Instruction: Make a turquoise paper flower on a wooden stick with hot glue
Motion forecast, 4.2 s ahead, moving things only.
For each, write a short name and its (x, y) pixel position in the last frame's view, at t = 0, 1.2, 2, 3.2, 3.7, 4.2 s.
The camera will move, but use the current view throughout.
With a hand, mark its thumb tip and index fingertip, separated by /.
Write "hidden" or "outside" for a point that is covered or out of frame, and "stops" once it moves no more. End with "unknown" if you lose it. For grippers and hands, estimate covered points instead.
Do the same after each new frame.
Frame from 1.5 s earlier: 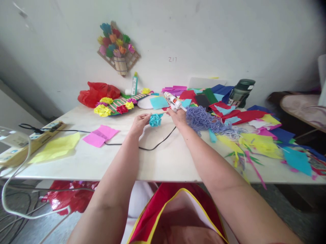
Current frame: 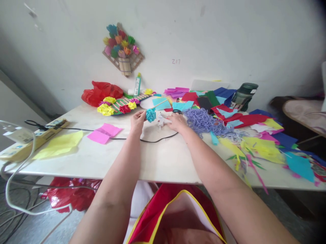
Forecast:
turquoise paper flower on a wooden stick: (151, 115) (160, 124) stops
left hand: (149, 109)/(147, 113) (159, 119)/(159, 118) (161, 119)/(158, 122) (160, 119)/(157, 124) (161, 121)/(157, 124) (160, 122)/(159, 122)
right hand: (168, 121)/(166, 118) (163, 118)/(156, 116) (161, 119)/(158, 117) (160, 120)/(159, 122) stops

